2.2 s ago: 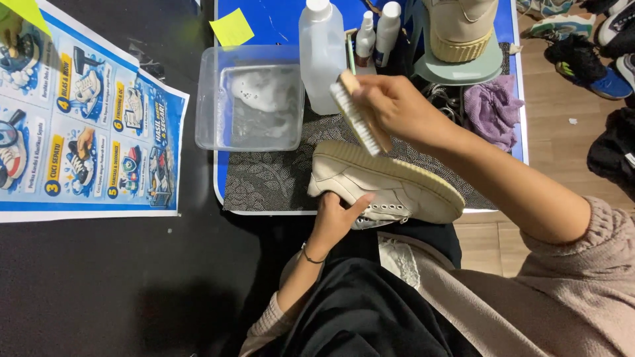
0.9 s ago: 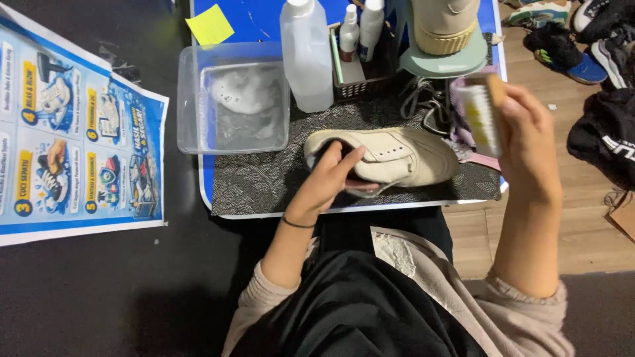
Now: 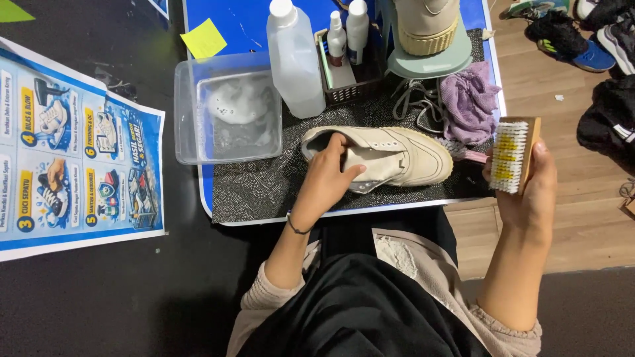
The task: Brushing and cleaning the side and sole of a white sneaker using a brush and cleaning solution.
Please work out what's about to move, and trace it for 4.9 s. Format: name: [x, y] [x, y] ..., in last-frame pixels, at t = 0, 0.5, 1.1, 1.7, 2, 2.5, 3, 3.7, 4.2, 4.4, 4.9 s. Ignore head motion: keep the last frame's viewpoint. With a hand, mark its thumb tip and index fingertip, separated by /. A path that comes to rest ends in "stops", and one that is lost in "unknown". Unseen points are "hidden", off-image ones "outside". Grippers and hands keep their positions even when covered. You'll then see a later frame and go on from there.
white sneaker with ribbed sole: [379, 157] [373, 179] [368, 178] [366, 178] [363, 175] [373, 172] stops
wooden scrub brush: [514, 156] [475, 146] [366, 154] [353, 140] [355, 139] [322, 139] [321, 143] [320, 137] [332, 142] [334, 134] [342, 148]
left hand: [364, 168]/[350, 149] [359, 194]/[355, 168] [354, 186]/[350, 187] [360, 183]/[355, 187] [355, 183]/[348, 175] [350, 183]/[348, 177] [349, 182]/[344, 177] [353, 181]/[346, 168] stops
right hand: [537, 143]/[512, 132] [488, 138]/[480, 121] [363, 170]/[358, 162] [348, 157]/[338, 143] [347, 154]/[339, 142] [310, 156]/[300, 137] [310, 157]/[305, 146] [304, 156]/[304, 143] [319, 158]/[317, 149] [318, 145]/[316, 134] [327, 165]/[330, 155]

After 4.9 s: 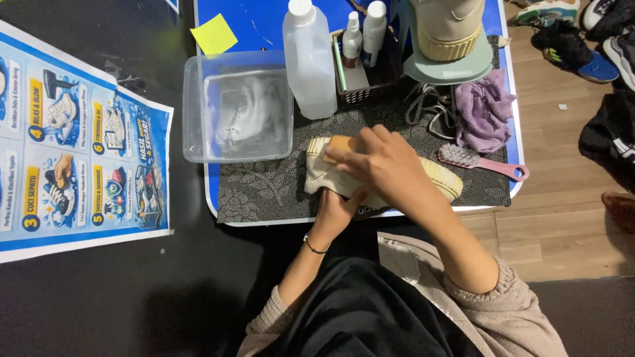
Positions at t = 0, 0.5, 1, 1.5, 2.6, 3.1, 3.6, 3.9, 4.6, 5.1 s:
white sneaker with ribbed sole: [381, 177] [379, 178] [377, 180] [378, 176] [362, 177] stops
wooden scrub brush: [355, 154] [386, 139] [384, 157] [406, 140] [393, 145] [394, 140] [378, 141] [392, 145] [384, 144] [396, 148]
left hand: [366, 185]/[355, 172] [367, 187]/[354, 170] [366, 188]/[351, 169] [371, 188]/[353, 169] [368, 188]/[354, 189] [369, 191]/[353, 189] [371, 186]/[360, 199] [367, 186]/[352, 194] [367, 196]/[355, 211] [371, 189]/[356, 197]
right hand: [339, 170]/[343, 160] [369, 147]/[370, 137] [371, 172]/[375, 166] [391, 148]/[402, 147] [379, 156]/[370, 141] [382, 154]/[374, 136] [362, 158]/[358, 136] [378, 162]/[373, 145] [370, 161]/[365, 142] [382, 163]/[377, 145]

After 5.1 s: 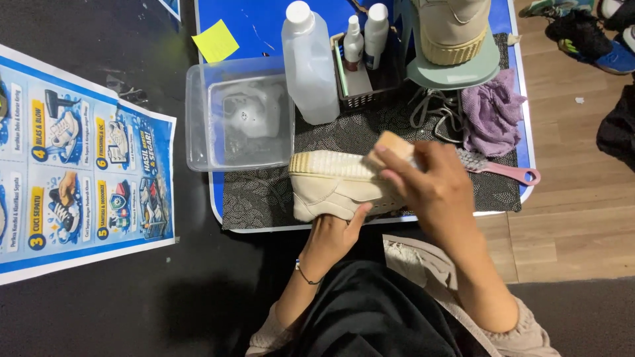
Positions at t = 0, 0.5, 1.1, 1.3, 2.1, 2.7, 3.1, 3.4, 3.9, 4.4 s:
white sneaker with ribbed sole: [365, 185] [364, 186] [366, 192] [368, 197] [365, 182] [367, 181] [371, 183] [373, 185] [379, 182] [385, 181]
wooden scrub brush: [401, 157] [375, 158] [364, 157] [329, 168] [396, 164] [388, 160] [361, 129] [345, 133] [338, 125] [336, 118]
left hand: [375, 199]/[360, 206] [360, 207]/[355, 227] [370, 202]/[353, 208] [369, 200]/[351, 209] [369, 195]/[359, 199] [371, 207]/[361, 226] [385, 210]/[369, 217] [379, 212]/[389, 200] [394, 210]/[373, 229] [399, 217]/[381, 236]
right hand: [386, 172]/[381, 153] [357, 173]/[348, 150] [345, 174]/[335, 148] [312, 188]/[298, 167] [380, 179]/[370, 161] [369, 182]/[363, 154] [347, 145]/[333, 120] [329, 151]/[311, 131] [325, 155]/[310, 129] [322, 143]/[308, 119]

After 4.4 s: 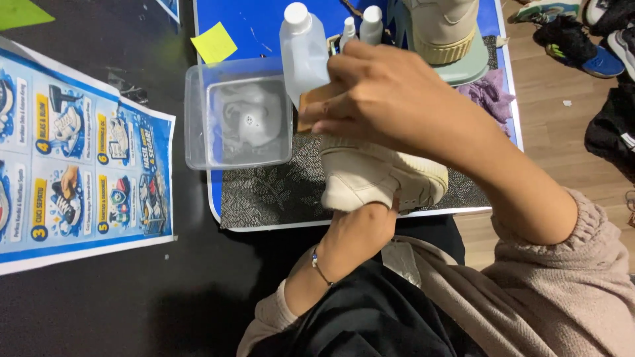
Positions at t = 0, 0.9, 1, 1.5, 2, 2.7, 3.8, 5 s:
white sneaker with ribbed sole: [381, 175] [375, 169] [373, 169] [370, 171] [364, 167] [380, 174] [390, 170] [354, 166]
wooden scrub brush: [333, 107] [356, 115] [359, 103] [345, 115] [366, 123] [334, 109] hidden [350, 125]
left hand: [395, 210]/[377, 228] [390, 195]/[366, 222] [387, 196]/[372, 214] [377, 204]/[369, 214] [369, 196]/[363, 208] [386, 219]/[380, 232] [398, 208]/[383, 229] [345, 175]/[345, 182]
right hand: [320, 132]/[307, 108] [346, 139]/[325, 115] [349, 124]/[330, 102] [338, 136]/[316, 115] [357, 145]/[342, 109] [312, 130]/[318, 112] [296, 144]/[325, 116] [338, 139]/[325, 118]

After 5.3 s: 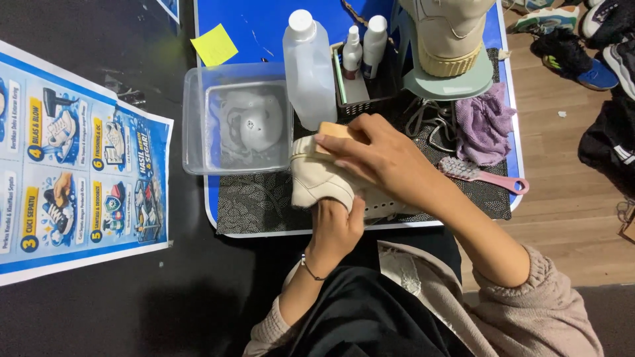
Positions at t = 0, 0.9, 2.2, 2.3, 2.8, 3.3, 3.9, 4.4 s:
white sneaker with ribbed sole: [359, 178] [357, 182] [383, 186] [385, 183] [395, 179] [396, 178] [401, 180] [382, 178]
wooden scrub brush: [347, 142] [354, 148] [331, 132] [331, 126] hidden hidden hidden [356, 122]
left hand: [355, 192]/[353, 214] [344, 191]/[345, 181] [384, 192]/[367, 226] [386, 192]/[365, 226] [410, 195]/[391, 215] [410, 193]/[394, 215] [410, 214]/[394, 233] [375, 198]/[370, 217]
right hand: [336, 161]/[320, 141] [343, 163]/[331, 143] [312, 150]/[323, 136] [310, 145]/[322, 133] [303, 150]/[326, 122] [308, 143]/[328, 126] [313, 135]/[326, 125] [344, 142]/[331, 115]

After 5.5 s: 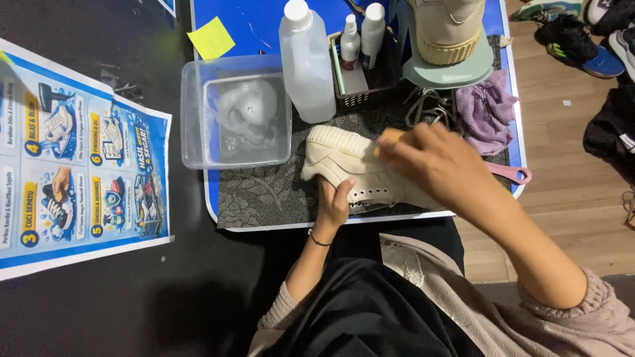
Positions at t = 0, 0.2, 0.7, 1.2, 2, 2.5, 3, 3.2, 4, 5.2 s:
wooden scrub brush: [407, 148] [377, 147] [394, 143] [393, 136] [362, 128] [346, 144] [404, 147] [420, 160] [453, 172] [470, 175]
left hand: [355, 181]/[347, 151] [357, 193]/[353, 170] [353, 184]/[352, 167] [358, 189]/[355, 166] [352, 194]/[355, 185] [348, 189]/[358, 176] [359, 188]/[350, 161] [356, 187]/[345, 156] [371, 184]/[341, 162] [370, 181]/[337, 165]
right hand: [393, 166]/[387, 151] [368, 164]/[357, 147] [387, 160]/[381, 148] [383, 149]/[374, 135] [354, 141]/[348, 127] [334, 160]/[328, 141] [397, 162]/[387, 148] [412, 174]/[398, 154] [441, 184]/[437, 164] [460, 182]/[463, 167]

